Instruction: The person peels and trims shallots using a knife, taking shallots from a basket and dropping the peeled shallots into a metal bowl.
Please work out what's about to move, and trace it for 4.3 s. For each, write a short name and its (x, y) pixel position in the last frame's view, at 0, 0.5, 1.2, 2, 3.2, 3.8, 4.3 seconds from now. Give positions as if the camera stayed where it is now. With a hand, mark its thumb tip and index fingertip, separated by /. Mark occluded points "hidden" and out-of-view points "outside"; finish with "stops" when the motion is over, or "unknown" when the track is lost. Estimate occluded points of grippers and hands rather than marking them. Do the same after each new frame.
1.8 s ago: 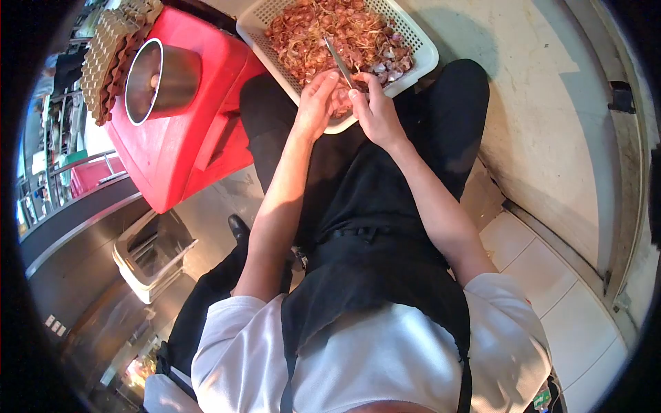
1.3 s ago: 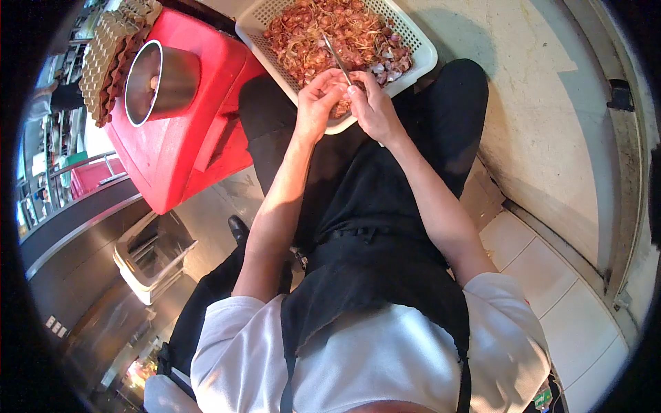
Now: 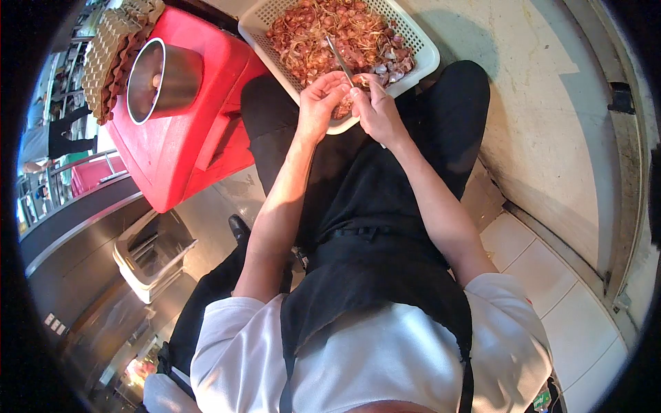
white-handled paring knife: (352, 86) (360, 86) (376, 88) (368, 86) (351, 90) (352, 87) (353, 83)
right hand: (353, 91)/(356, 82) (360, 87)/(356, 85) (375, 79)/(368, 77) (369, 84)/(366, 78) (354, 96)/(357, 75) (354, 89)/(351, 84) (354, 86)/(354, 81)

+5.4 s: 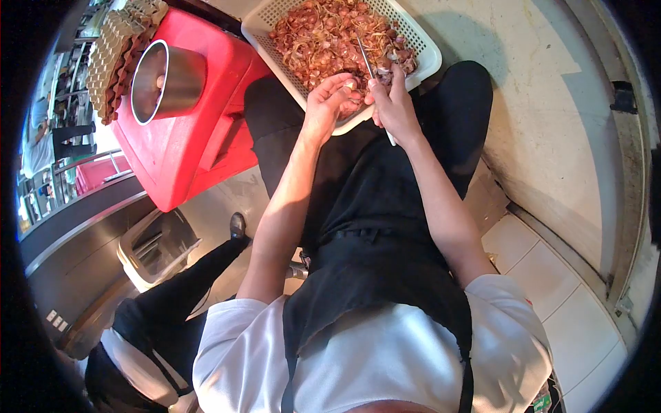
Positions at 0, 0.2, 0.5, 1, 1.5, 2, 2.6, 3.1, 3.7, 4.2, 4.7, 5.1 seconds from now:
white-handled paring knife: (375, 84) (375, 84) (355, 91) (356, 88) (372, 86) (356, 92) (363, 89) (358, 89) (355, 92) (359, 90) (363, 92) (373, 91)
right hand: (374, 81)/(384, 69) (371, 85)/(383, 69) (354, 99)/(358, 78) (359, 94)/(356, 83) (372, 84)/(370, 76) (356, 100)/(358, 81) (364, 95)/(363, 82) (361, 98)/(363, 84) (358, 101)/(360, 82) (362, 95)/(362, 86) (365, 93)/(356, 89) (373, 88)/(367, 86)

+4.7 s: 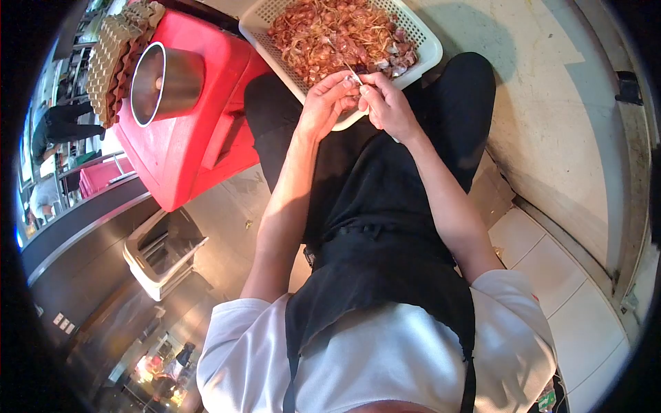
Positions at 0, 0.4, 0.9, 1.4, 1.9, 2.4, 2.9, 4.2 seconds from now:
white-handled paring knife: (362, 86) (373, 84) (376, 83) (355, 88) (359, 86) (356, 87) (365, 85) (358, 87)
right hand: (365, 87)/(356, 83) (372, 82)/(367, 79) (374, 81)/(378, 68) (356, 98)/(358, 75) (360, 93)/(359, 78) (357, 93)/(356, 78) (366, 88)/(359, 81) (360, 95)/(361, 70)

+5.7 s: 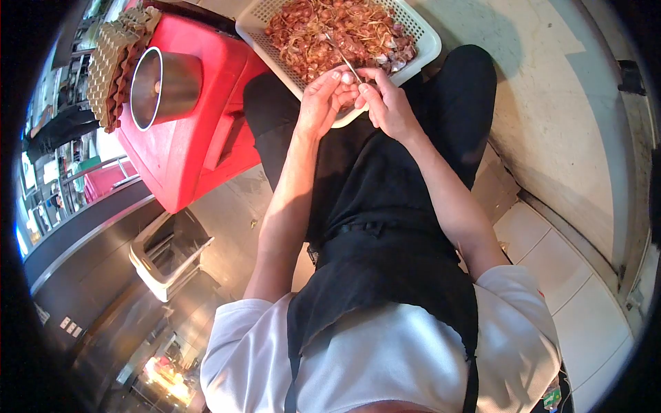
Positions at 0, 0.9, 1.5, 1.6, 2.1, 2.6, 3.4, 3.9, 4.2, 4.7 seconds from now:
white-handled paring knife: (362, 84) (352, 87) (363, 83) (364, 83) (356, 85) (354, 85) (369, 80) (372, 78) (375, 78) (361, 82)
right hand: (363, 88)/(359, 75) (356, 95)/(357, 80) (365, 85)/(361, 79) (366, 84)/(361, 78) (358, 93)/(358, 77) (356, 92)/(357, 78) (369, 82)/(365, 77) (373, 78)/(369, 73) (374, 76)/(372, 70) (361, 88)/(363, 70)

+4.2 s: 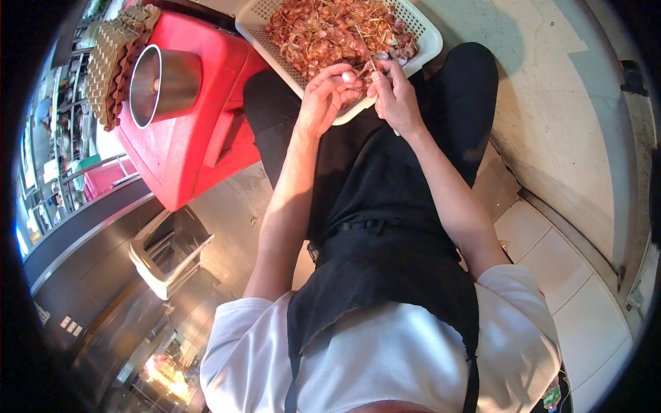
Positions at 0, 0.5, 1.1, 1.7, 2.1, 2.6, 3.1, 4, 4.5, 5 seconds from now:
white-handled paring knife: (376, 75) (362, 80) (359, 81) (356, 83) (368, 77) (357, 83) (362, 80) (358, 83) (363, 81) (368, 78)
right hand: (376, 74)/(373, 67) (362, 85)/(365, 67) (361, 88)/(361, 73) (358, 90)/(359, 74) (367, 81)/(368, 73) (360, 91)/(361, 72) (362, 87)/(364, 71) (357, 90)/(361, 74) (363, 86)/(362, 78) (368, 80)/(366, 76)

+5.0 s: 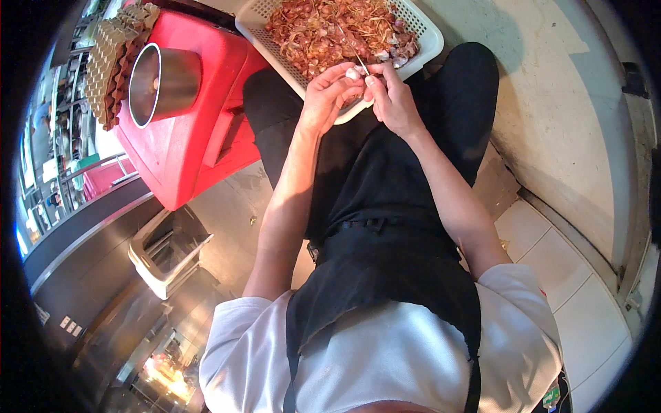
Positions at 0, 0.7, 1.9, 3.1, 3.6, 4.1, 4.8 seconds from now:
white-handled paring knife: (370, 77) (361, 80) (368, 78) (362, 81) (396, 73) (403, 70) (424, 63)
small shallot: (353, 74) (350, 73) (352, 73) (354, 76) (349, 73) (145, 86) hidden
left hand: (347, 77)/(353, 65) (341, 76)/(350, 64) (341, 72)/(354, 69) (346, 75)/(359, 72) (346, 82)/(351, 64) (132, 96)/(123, 94) (361, 82)/(366, 73)
right hand: (370, 80)/(367, 75) (364, 88)/(366, 68) (367, 84)/(369, 71) (365, 85)/(364, 74) (398, 63)/(393, 57) (409, 60)/(399, 56) (418, 59)/(411, 58)

